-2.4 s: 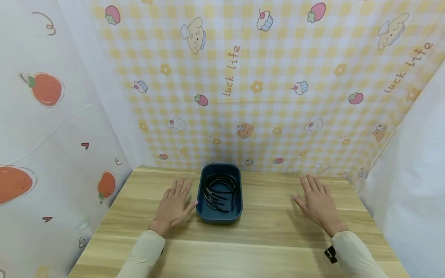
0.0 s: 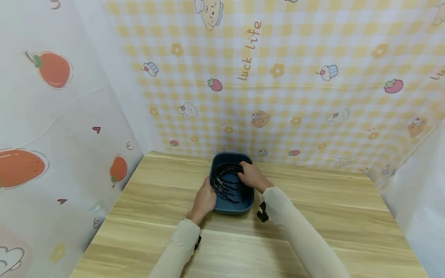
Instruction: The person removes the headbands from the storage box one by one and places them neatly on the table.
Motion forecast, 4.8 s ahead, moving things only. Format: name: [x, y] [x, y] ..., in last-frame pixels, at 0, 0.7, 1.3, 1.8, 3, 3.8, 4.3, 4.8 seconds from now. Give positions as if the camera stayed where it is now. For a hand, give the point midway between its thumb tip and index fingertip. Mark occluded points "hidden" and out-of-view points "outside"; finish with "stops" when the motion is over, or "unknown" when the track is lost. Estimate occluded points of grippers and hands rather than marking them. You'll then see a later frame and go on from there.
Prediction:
thin black headband: hidden [227, 179] [228, 180] [230, 184] [234, 172] [236, 161] [237, 156] [235, 155]
right hand: [236, 169] [233, 171] [236, 174] [237, 178] [248, 171] [249, 164] [249, 159] [249, 157]

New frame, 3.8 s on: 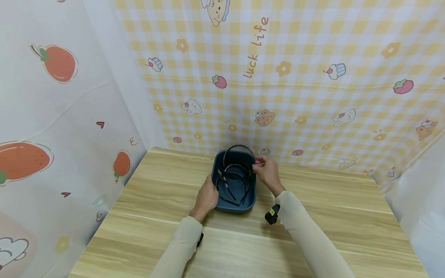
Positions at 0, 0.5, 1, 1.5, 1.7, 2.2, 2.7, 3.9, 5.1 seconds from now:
thin black headband: [239, 160] [240, 154] [238, 154] [243, 155] [249, 157] [263, 162] [273, 165] [271, 178] [271, 179]
right hand: [252, 163] [252, 158] [252, 156] [257, 156] [262, 157] [277, 162] [286, 166] [285, 177] [259, 159]

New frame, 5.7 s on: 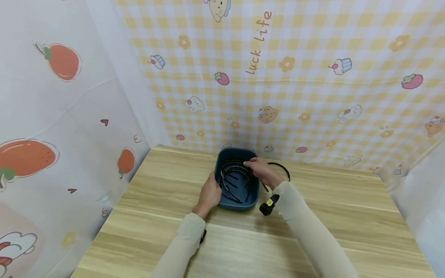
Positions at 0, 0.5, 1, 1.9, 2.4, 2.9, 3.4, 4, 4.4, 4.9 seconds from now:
thin black headband: hidden hidden [234, 175] [234, 174] [237, 174] [260, 162] [269, 164] [289, 170] [299, 173] [307, 176]
right hand: [245, 162] [244, 163] [246, 161] [243, 165] [250, 161] [271, 162] [282, 166] [301, 172] [312, 175] [321, 178]

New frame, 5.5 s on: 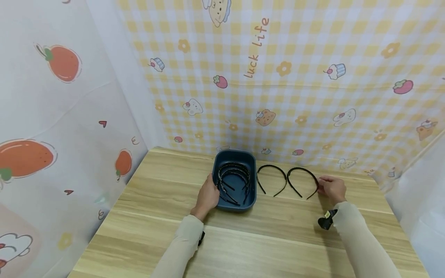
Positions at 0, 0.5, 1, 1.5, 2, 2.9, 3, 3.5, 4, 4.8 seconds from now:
right hand: [318, 180] [317, 177] [297, 168] [272, 166] [254, 164] [239, 166] stops

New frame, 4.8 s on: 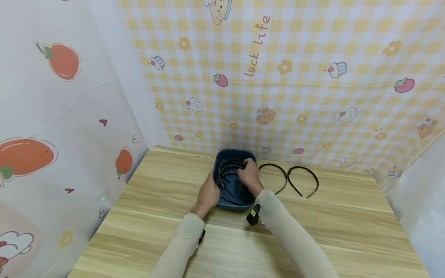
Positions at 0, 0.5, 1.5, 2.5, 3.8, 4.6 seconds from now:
dark toothed headband: [232, 176] [233, 171] [236, 159] [257, 175] [276, 208] [273, 216]
right hand: [240, 165] [243, 163] [250, 162] [271, 179] [294, 213] [291, 221]

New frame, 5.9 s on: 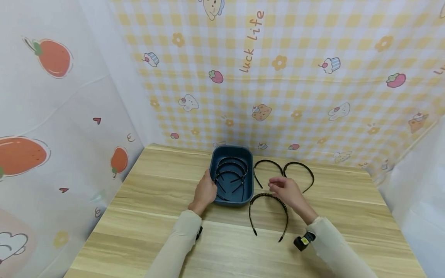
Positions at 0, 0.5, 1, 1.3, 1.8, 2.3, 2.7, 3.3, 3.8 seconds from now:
slim black headband: [232, 170] [232, 170] [232, 170] [231, 169] [229, 170] [227, 170] [227, 166] [228, 165] [230, 160]
right hand: [268, 184] [242, 173] [237, 170] [235, 169] [237, 162] [235, 162] [235, 164] [237, 165] [243, 161]

